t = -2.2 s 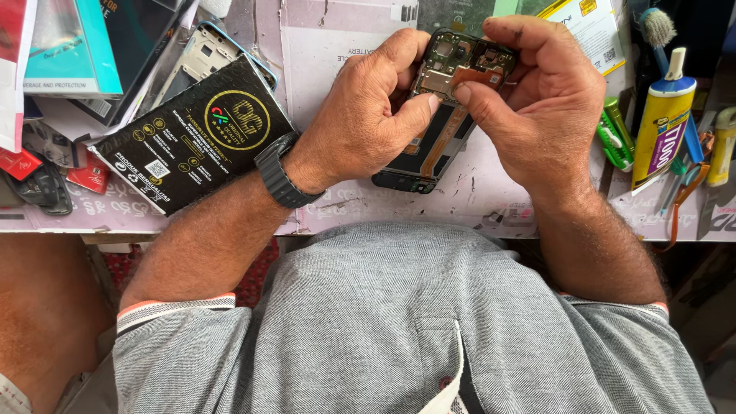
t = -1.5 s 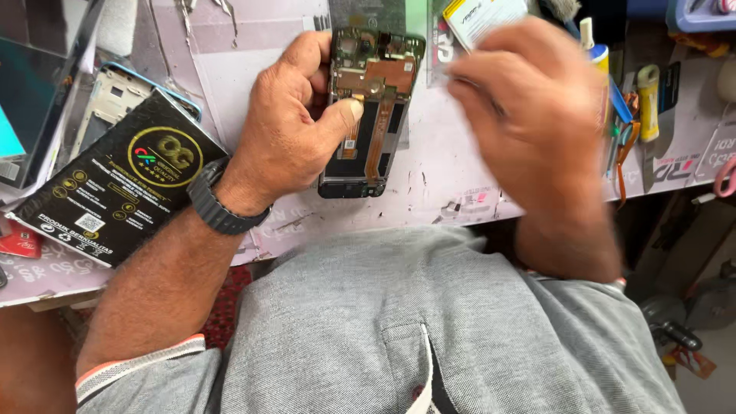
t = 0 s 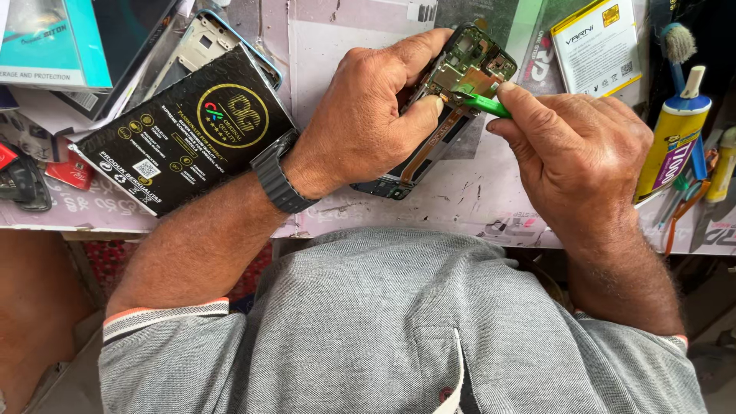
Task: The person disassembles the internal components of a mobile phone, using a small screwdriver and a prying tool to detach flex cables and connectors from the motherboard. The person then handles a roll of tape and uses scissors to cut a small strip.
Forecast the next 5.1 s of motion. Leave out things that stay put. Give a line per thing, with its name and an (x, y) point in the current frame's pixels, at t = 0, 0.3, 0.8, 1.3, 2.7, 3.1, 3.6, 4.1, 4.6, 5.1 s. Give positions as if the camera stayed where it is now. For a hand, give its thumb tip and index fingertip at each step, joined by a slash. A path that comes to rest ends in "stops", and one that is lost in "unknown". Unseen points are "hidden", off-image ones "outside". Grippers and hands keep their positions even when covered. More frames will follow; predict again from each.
opened smartphone with exposed motherboard: (437, 113) (437, 112) (437, 111) (442, 112) (494, 81) (503, 81) (473, 90) (475, 100) (459, 87) (455, 82)
green plastic utility knife: (517, 114) (517, 114) (516, 111) (586, 80) stops
dark metal tweezers: hidden hidden hidden hidden (621, 158) (621, 158) (621, 172) (621, 183) (490, 155) (469, 146)
left hand: (432, 96)/(460, 28) (435, 96)/(458, 27) (434, 99)/(462, 27) (432, 91)/(447, 62) (464, 86)/(472, 44) (479, 107)/(469, 84) (446, 69)/(453, 29) (452, 64)/(465, 13) (433, 55)/(431, 16) (430, 53)/(428, 11)
right hand: (483, 125)/(508, 94) (487, 123)/(508, 93) (486, 115)/(505, 82) (555, 80)/(590, 46) (484, 82)/(524, 17) (490, 88)/(518, 39) (624, 112)/(653, 82) (606, 180)/(628, 157) (496, 166)/(489, 135) (467, 144)/(450, 118)

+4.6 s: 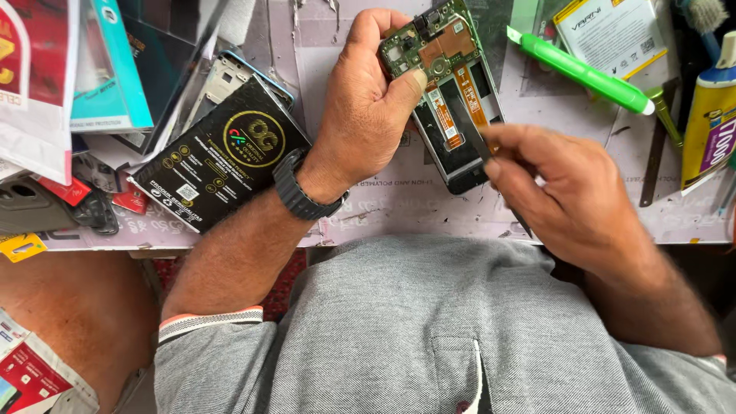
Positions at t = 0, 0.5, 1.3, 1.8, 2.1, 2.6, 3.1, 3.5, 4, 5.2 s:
opened smartphone with exposed motherboard: (446, 97) (443, 93) (443, 92) (441, 96) (443, 95) (442, 96) (443, 98) (442, 108) (447, 116) (443, 121)
dark metal tweezers: (485, 158) (466, 151) (463, 146) (457, 151) (456, 151) (464, 147) (470, 160) (537, 130) hidden (565, 147)
left hand: (418, 71)/(411, 37) (416, 70)/(410, 33) (417, 67)/(407, 38) (417, 69)/(407, 40) (417, 66)/(409, 36) (415, 71)/(407, 38) (417, 72)/(411, 41) (412, 86)/(416, 45) (422, 97)/(429, 47) (430, 101)/(428, 55)
right hand: (492, 168)/(483, 139) (463, 149)/(446, 127) (464, 142)/(448, 125) (460, 147)/(445, 132) (458, 149)/(443, 133) (466, 144)/(449, 131) (471, 156)/(456, 142) (539, 132)/(545, 120) (474, 113)/(476, 97) (450, 124)/(435, 102)

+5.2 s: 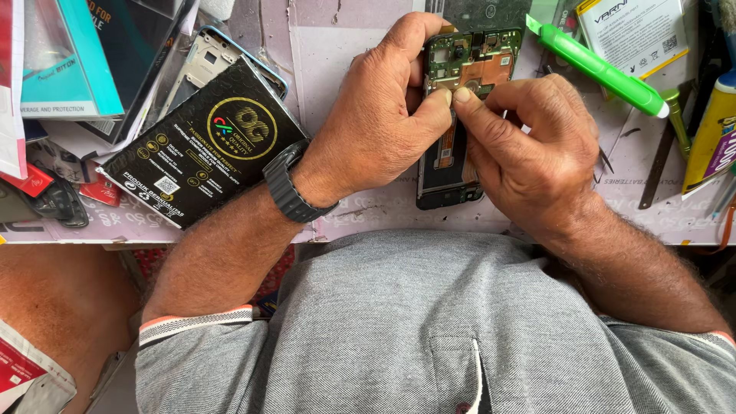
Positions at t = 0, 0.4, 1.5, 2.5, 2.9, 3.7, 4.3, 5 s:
left hand: (450, 93)/(452, 37) (443, 94)/(450, 36) (445, 99)/(453, 47) (445, 104)/(454, 60) (446, 100)/(454, 62) (446, 107)/(454, 56) (446, 108)/(453, 61) (448, 107)/(455, 64)
right hand: (469, 120)/(458, 97) (489, 91)/(539, 31) (466, 99)/(504, 22) (459, 105)/(520, 22) (461, 105)/(524, 23) (458, 110)/(521, 23) (457, 111)/(524, 31) (468, 110)/(521, 33)

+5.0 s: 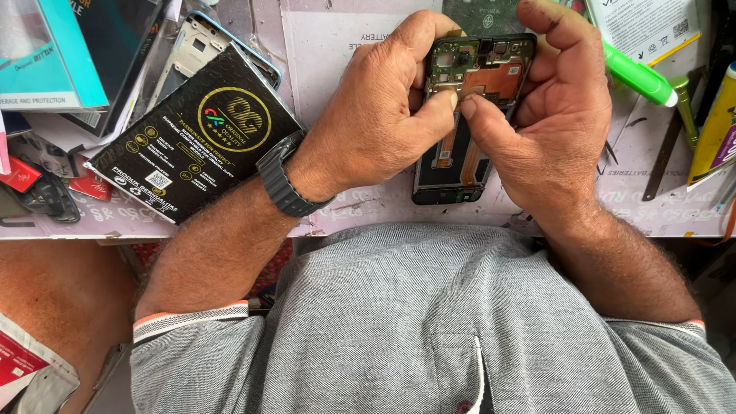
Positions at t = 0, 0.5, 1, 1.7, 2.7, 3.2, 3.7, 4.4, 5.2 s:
left hand: (451, 93)/(458, 46) (452, 99)/(462, 46) (456, 99)/(464, 49) (451, 101)/(459, 54) (449, 94)/(458, 52) (435, 97)/(455, 60) (443, 96)/(457, 58) (454, 103)/(461, 54) (450, 103)/(456, 55)
right hand: (471, 96)/(530, 11) (470, 102)/(531, 13) (469, 100)/(528, 8) (467, 100)/(528, 5) (469, 97)/(521, 6) (476, 100)/(521, 6) (467, 101)/(519, 9) stops

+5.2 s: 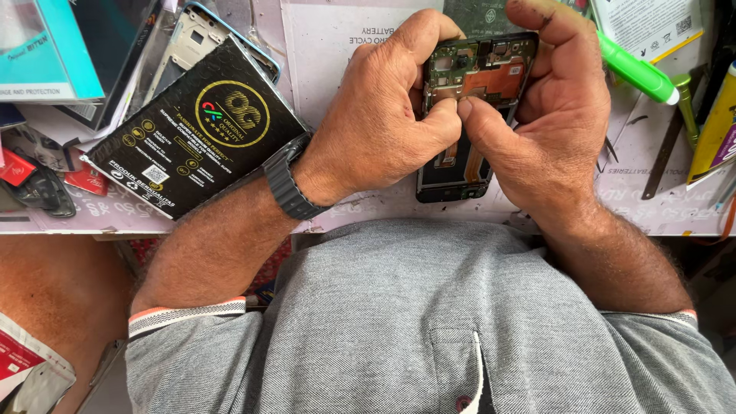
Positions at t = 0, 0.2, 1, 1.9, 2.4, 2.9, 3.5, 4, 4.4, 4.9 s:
opened smartphone with exposed motherboard: (469, 116) (468, 118) (476, 114) (456, 231) (459, 186) (465, 105) (472, 100) stops
left hand: (454, 101)/(461, 51) (456, 101)/(460, 55) (444, 90)/(465, 46) (451, 205)/(456, 180) (463, 165)/(473, 127) (449, 61)/(449, 66) (442, 81)/(443, 66) (444, 101)/(469, 45) (450, 95)/(467, 57) (439, 87)/(453, 73)
right hand: (469, 102)/(521, 5) (465, 101)/(521, 3) (466, 99)/(520, 6) (458, 204)/(474, 153) (483, 160)/(492, 115) (445, 167)/(522, 12) (451, 138)/(495, 34) (452, 136)/(483, 46) (457, 139)/(482, 46) (468, 137)/(484, 48)

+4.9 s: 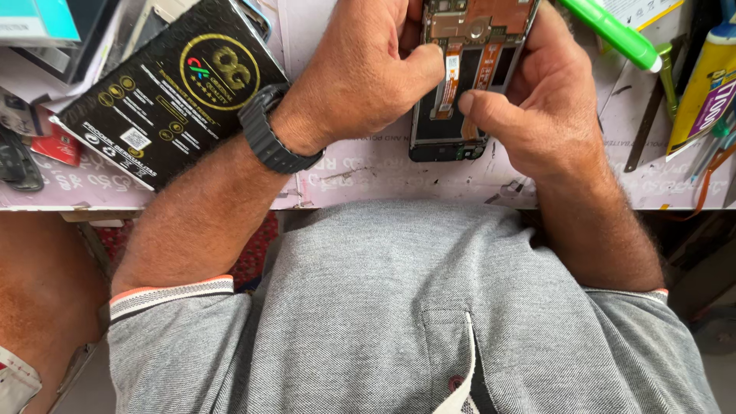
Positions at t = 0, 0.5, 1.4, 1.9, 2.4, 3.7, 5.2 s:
opened smartphone with exposed motherboard: (467, 63) (470, 65) (478, 61) (474, 56) (495, 47) (495, 36) (493, 33)
left hand: (437, 50)/(451, 35) (442, 49)/(437, 51) (445, 58)/(460, 27) (460, 64)/(463, 21) (453, 84)/outside (461, 45)/outside (465, 27)/outside
right hand: (466, 96)/(479, 12) (459, 94)/(484, 18) (459, 80)/(483, 15) (458, 73)/(486, 10) (495, 51)/outside (487, 67)/outside (481, 48)/outside

